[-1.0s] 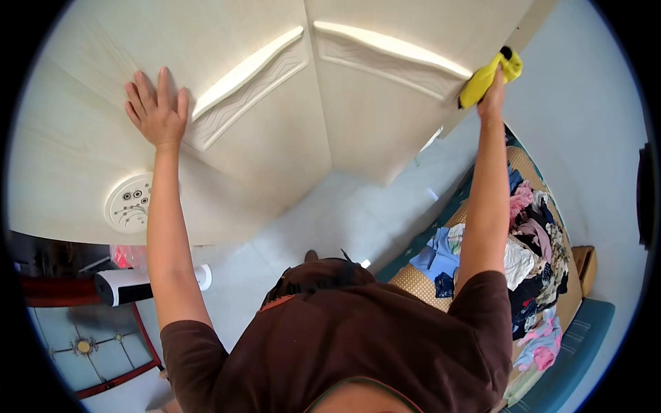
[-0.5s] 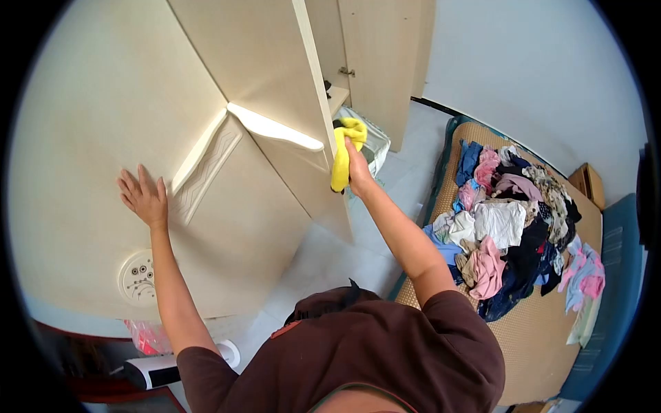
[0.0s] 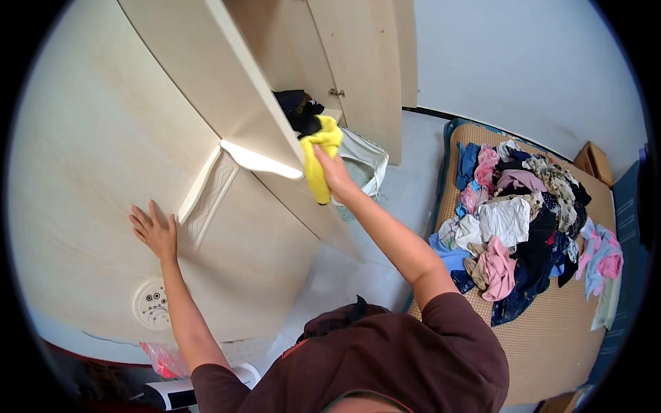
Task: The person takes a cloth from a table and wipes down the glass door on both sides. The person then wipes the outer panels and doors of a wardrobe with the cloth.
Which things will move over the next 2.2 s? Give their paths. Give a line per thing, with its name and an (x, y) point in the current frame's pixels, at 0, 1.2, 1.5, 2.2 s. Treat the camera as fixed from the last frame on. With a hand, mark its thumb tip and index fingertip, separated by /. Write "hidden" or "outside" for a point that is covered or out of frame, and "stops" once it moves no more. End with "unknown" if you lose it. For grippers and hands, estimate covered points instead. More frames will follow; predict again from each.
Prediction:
yellow cloth: (319, 155) (327, 195) (347, 247) outside
cream wardrobe door with long handle: (251, 129) (265, 152) (269, 163) (281, 235)
left hand: (169, 215)/(148, 200) (330, 174)/(334, 163) (329, 174)/(323, 169) (379, 351)/(387, 345)
right hand: (317, 143)/(308, 145) (317, 203)/(335, 184) (338, 251)/(346, 241) outside

